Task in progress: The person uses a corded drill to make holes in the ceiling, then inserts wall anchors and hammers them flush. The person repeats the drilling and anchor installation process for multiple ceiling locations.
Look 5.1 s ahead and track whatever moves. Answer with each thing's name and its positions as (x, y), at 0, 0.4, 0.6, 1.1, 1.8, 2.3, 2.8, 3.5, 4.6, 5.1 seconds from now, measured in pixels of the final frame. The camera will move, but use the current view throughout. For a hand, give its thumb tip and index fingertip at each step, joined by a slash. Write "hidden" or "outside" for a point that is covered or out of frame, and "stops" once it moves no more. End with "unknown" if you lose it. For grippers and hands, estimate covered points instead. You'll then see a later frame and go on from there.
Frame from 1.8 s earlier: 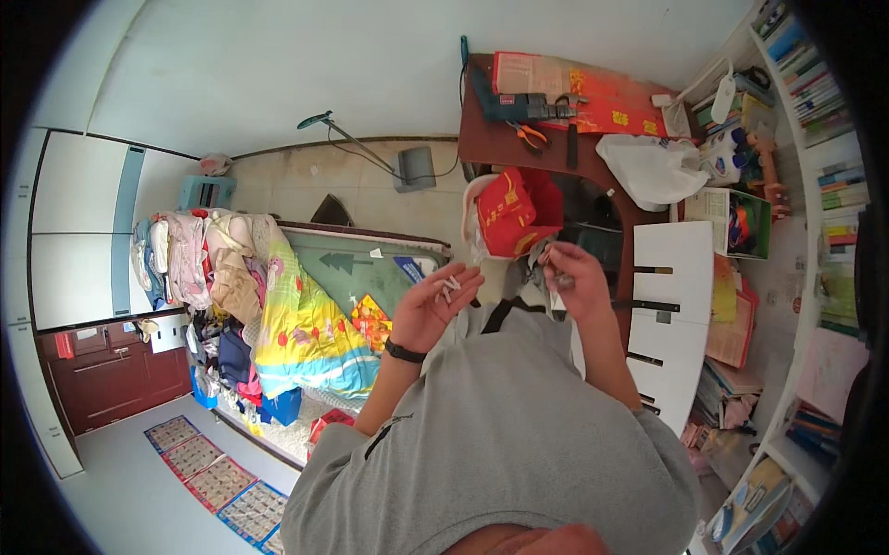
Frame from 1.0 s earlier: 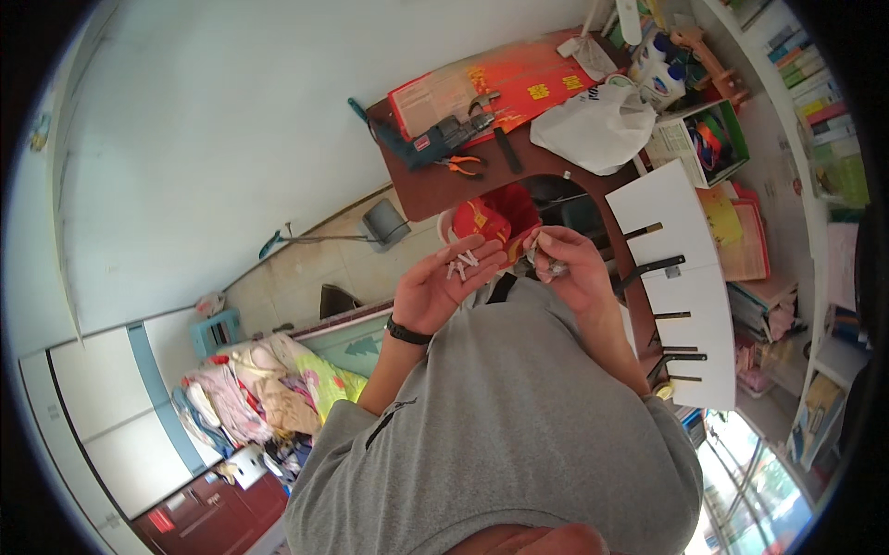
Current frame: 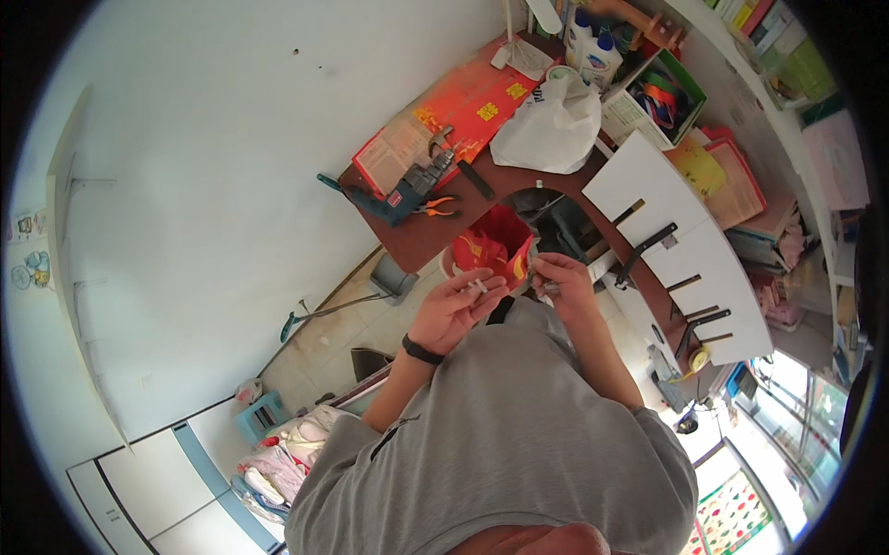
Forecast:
bunch of white wall anchors: (475, 287) (446, 295) (463, 291) (529, 280) (530, 290) hidden hidden hidden (479, 333) (425, 314)
small clear packet of screws: (543, 282) (523, 280) (537, 285) hidden hidden hidden hidden hidden hidden hidden
left hand: (473, 291)/(487, 272) (440, 295)/(451, 279) (455, 281)/(472, 269) (529, 270)/(542, 273) (530, 277)/(541, 284) (498, 299)/(512, 306) (501, 325)/(511, 333) (527, 303)/(535, 315) (475, 325)/(480, 337) (423, 308)/(424, 321)
right hand: (539, 262)/(533, 261) (508, 258)/(505, 258) (527, 262)/(522, 261) (578, 281)/(574, 281) (561, 300)/(557, 299) (519, 303)/(518, 300) (508, 323)/(508, 321) (537, 302)/(538, 298) (506, 277)/(510, 274) (488, 297)/(487, 295)

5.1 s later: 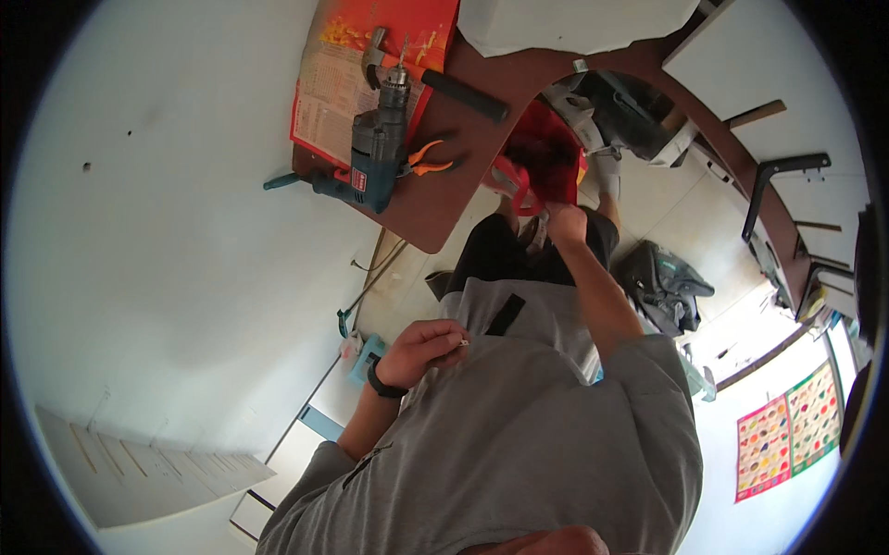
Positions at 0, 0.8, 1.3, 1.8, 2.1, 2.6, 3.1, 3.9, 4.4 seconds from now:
bunch of white wall anchors: (463, 341) hidden hidden hidden hidden hidden hidden (517, 231) (515, 231)
red fabric bag: (539, 160) (537, 169) (548, 170) (542, 182) (542, 188) (557, 174) (555, 192) (553, 203) (548, 198)
left hand: (456, 336)/(464, 349) (509, 265)/(510, 281) (517, 183)/(520, 181) (532, 200)/(535, 198) (528, 202)/(528, 201) (506, 221)/(508, 225) (521, 229)/(523, 231) (512, 229)/(515, 230) (511, 231)/(513, 231)
right hand: (550, 214)/(547, 209) (559, 243)/(547, 235) (567, 235)/(550, 219) (550, 241)/(539, 231) (554, 242)/(544, 230) (524, 164)/(524, 151) (564, 174)/(564, 170) (547, 236)/(546, 229) (538, 233)/(536, 227)

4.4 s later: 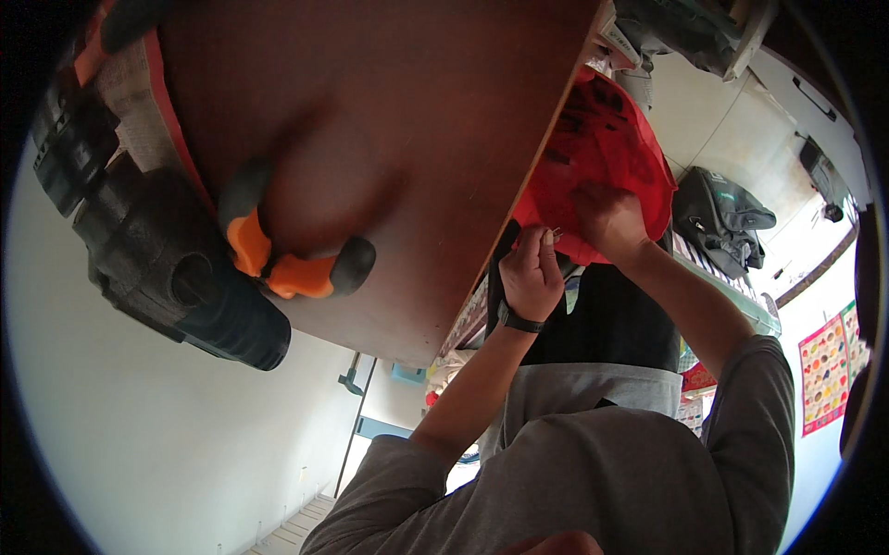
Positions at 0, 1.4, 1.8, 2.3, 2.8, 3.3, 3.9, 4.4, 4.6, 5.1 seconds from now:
bunch of white wall anchors: (554, 233) (558, 222) (551, 214) (558, 218) (547, 218) (539, 222) (535, 396) (458, 492) (412, 494) (377, 322)
small clear packet of screws: hidden hidden hidden hidden hidden hidden (653, 376) (551, 511) (590, 324) (308, 9)
red fabric bag: (600, 164) (594, 148) (601, 143) (608, 149) (596, 139) (603, 139) (571, 216) stops
left hand: (547, 234)/(551, 232) (549, 219)/(553, 217) (540, 212)/(546, 211) (547, 214)/(552, 212) (536, 216)/(541, 212) (529, 218)/(536, 219) (521, 373)/(545, 376) (437, 472)/(472, 468) (397, 478)/(435, 471) (362, 302)/(406, 308)
right hand: (584, 214)/(580, 204) (536, 122)/(537, 104) (529, 97)/(532, 78) (525, 108)/(531, 83) (511, 116)/(514, 86) (531, 161)/(516, 139) (661, 320)/(654, 290) (598, 385)/(579, 326) (549, 129)/(518, 75) outside

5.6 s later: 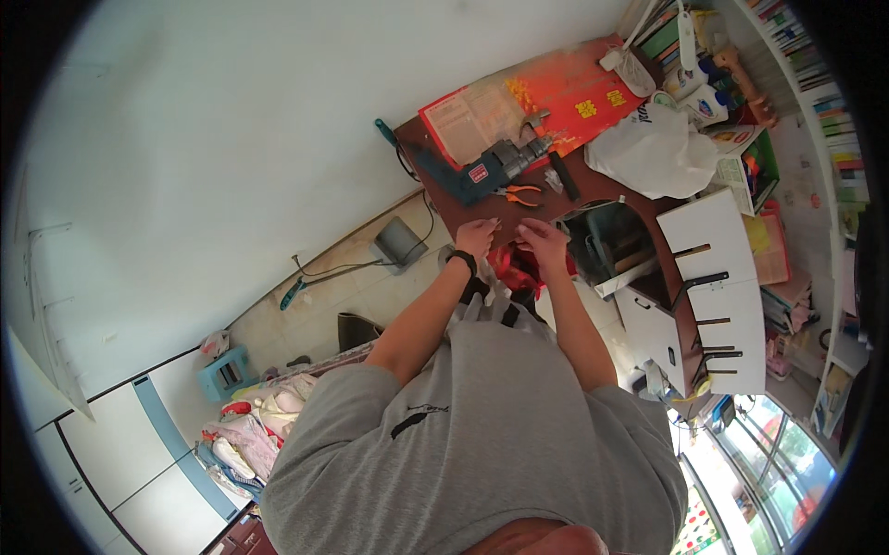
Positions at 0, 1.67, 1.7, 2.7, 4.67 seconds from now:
bunch of white wall anchors: (496, 225) (497, 200) stops
single white wall anchor: hidden (475, 225) (475, 225) (497, 225) (478, 218)
left hand: (494, 220)/(498, 229) (477, 229)/(478, 217) (476, 229)/(477, 217) (489, 233)/(489, 240) (467, 208)/(474, 209)
right hand: (523, 228)/(522, 221) (518, 231)/(517, 226) (518, 231)/(517, 226) (491, 241)/(494, 231) (471, 212)/(475, 211)

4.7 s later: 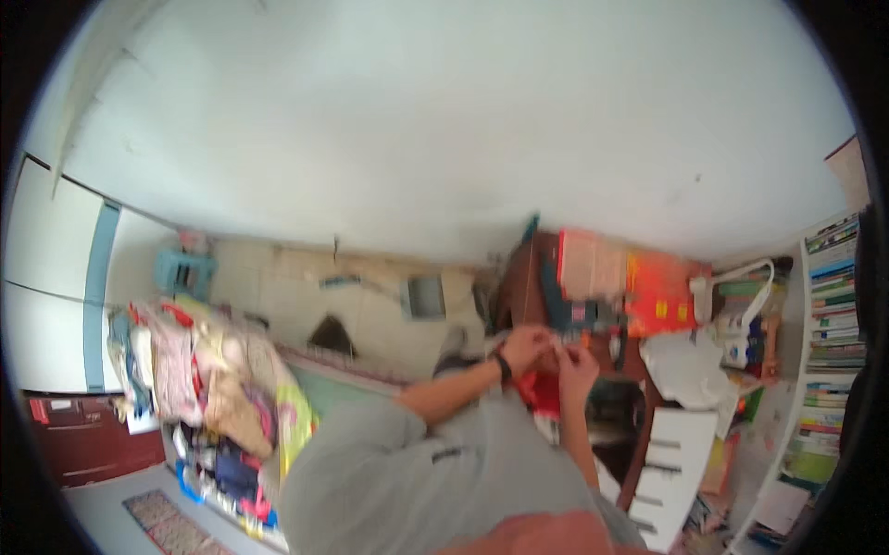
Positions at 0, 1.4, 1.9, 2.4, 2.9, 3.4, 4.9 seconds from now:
single white wall anchor: (558, 344) hidden (662, 196) (663, 196) (662, 197) (663, 195) hidden
left hand: (555, 332)/(557, 335) (536, 335)/(538, 327) (512, 360)/(514, 355) (510, 352)/(511, 347) (512, 361)/(514, 350) (524, 360)/(526, 349) (518, 376)/(521, 366)
right hand: (560, 338)/(561, 338) (650, 298)/(648, 296) (662, 204)/(662, 202) (666, 201)/(663, 200) (664, 202)/(663, 201) (663, 201)/(664, 198) (565, 367)/(567, 362)

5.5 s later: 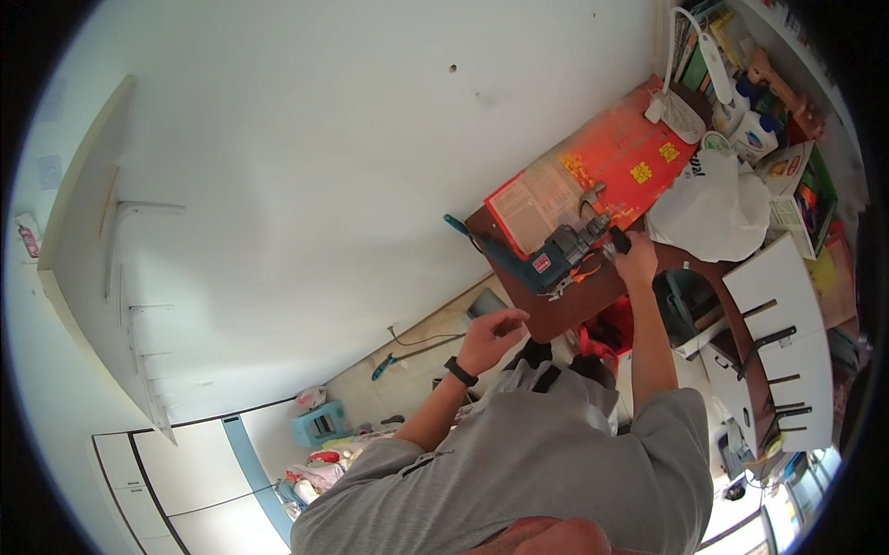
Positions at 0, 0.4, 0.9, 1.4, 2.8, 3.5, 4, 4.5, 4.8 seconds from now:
claw hammer with orange and black handle: (611, 228) (622, 220) (630, 223) (628, 223) (626, 220) (625, 221) (632, 221) (645, 216) (661, 216)
left hand: (522, 330)/(524, 318) (492, 169)/(489, 157) (470, 103)/(474, 98) (458, 106)/(470, 102) (441, 76)/(449, 75) (448, 76)/(449, 78) (450, 75)/(452, 78) (446, 76)/(449, 75) (401, 96)/(403, 87)
right hand: (624, 253)/(628, 236) (631, 248)/(637, 235) (629, 251)/(641, 237) (625, 251)/(637, 238) (630, 252)/(638, 236) (628, 253)/(638, 238) (634, 255)/(642, 243) (646, 254)/(656, 237) (649, 258)/(662, 246)

